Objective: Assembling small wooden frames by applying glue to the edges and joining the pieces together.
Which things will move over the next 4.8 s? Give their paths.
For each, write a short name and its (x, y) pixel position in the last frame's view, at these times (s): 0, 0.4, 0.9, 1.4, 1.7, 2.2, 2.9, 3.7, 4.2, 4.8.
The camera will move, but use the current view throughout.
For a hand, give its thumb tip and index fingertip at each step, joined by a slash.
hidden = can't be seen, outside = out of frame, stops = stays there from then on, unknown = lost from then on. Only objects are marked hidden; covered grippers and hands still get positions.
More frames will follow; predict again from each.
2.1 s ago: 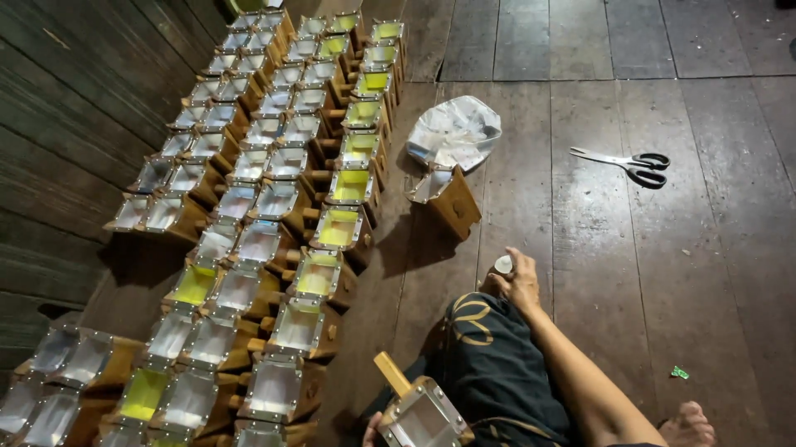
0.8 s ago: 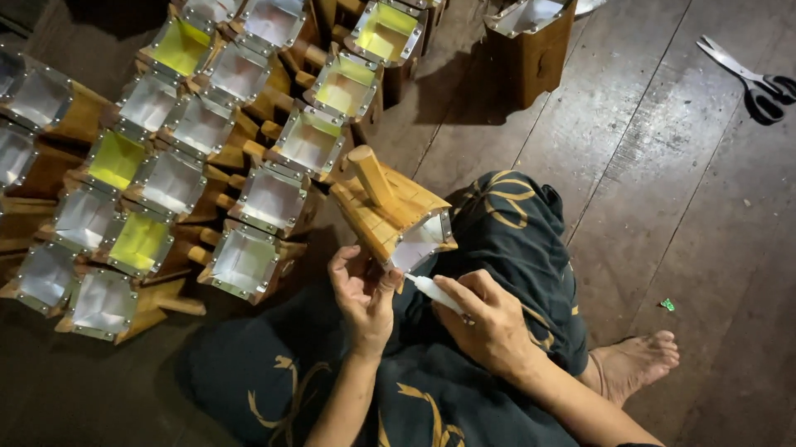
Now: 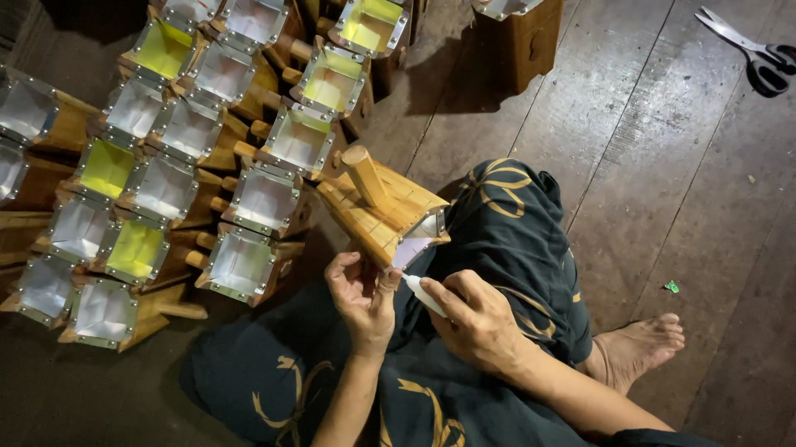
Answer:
wooden house-shaped box with peg and metal frame: (384, 216) (384, 220) (373, 224) (384, 226) (384, 225) (375, 233) (368, 273) (366, 279) (367, 277) (373, 272)
small white glue bottle: (427, 296) (423, 300) (470, 267) (464, 271) (463, 270) (466, 271) (448, 299) (439, 300) (434, 297) (449, 256)
left hand: (394, 272)/(360, 261) (400, 277)/(363, 267) (388, 284)/(347, 276) (403, 290)/(365, 285) (403, 286)/(366, 283) (398, 287)/(358, 285) (397, 278)/(366, 261) (394, 277)/(369, 258) (395, 273)/(369, 255) (395, 270)/(372, 252)
right hand: (431, 301)/(426, 281) (430, 303)/(423, 284) (469, 269)/(467, 254) (462, 271)/(459, 256) (462, 270)/(459, 257) (464, 272)/(463, 260) (449, 302)/(444, 293) (441, 301)/(436, 296) (435, 297)/(436, 293) (448, 259)/(445, 248)

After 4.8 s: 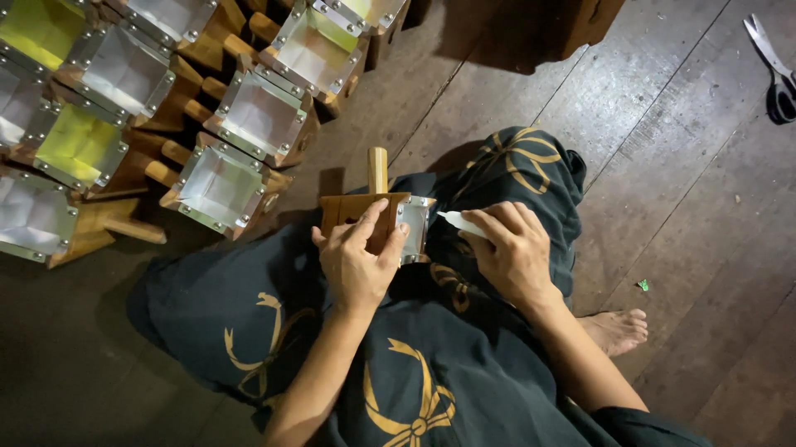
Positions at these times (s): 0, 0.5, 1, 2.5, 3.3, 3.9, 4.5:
small white glue bottle: (466, 223) (458, 219) (446, 215) (441, 198) (410, 182) (402, 181) (418, 191)
left hand: (403, 228)/(381, 204) (379, 209)/(360, 189) (382, 207)/(365, 188) (359, 182)/(368, 176) (361, 176)/(371, 172) (365, 174)/(376, 174) (362, 189)/(373, 185)
right hand: (464, 226)/(465, 215) (454, 221)/(456, 213) (446, 217)/(446, 211) (440, 199)/(438, 190) (412, 184)/(408, 191) (405, 183)/(406, 189) (427, 192)/(421, 197)

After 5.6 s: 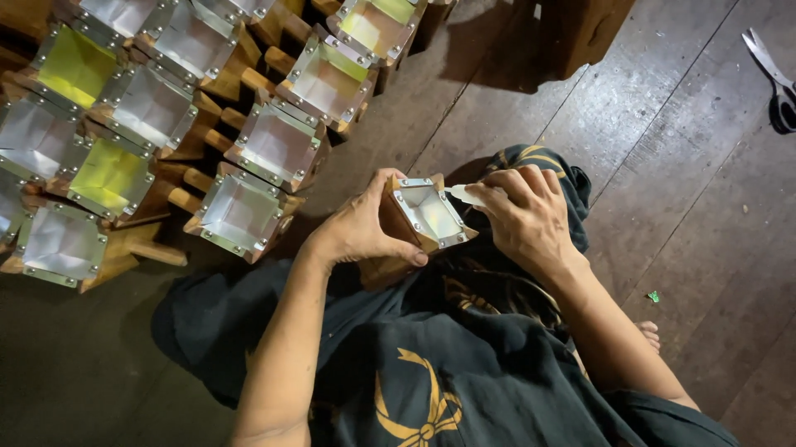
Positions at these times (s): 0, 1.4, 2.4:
wooden house-shaped box with peg and metal frame: (414, 228) (418, 231) (401, 281)
small white glue bottle: (470, 195) (464, 193) (436, 218)
left hand: (424, 263)/(403, 181) (431, 281)/(409, 183) (384, 285)/(404, 216)
right hand: (474, 198)/(472, 191) (473, 195)/(463, 195) (443, 213)/(436, 220)

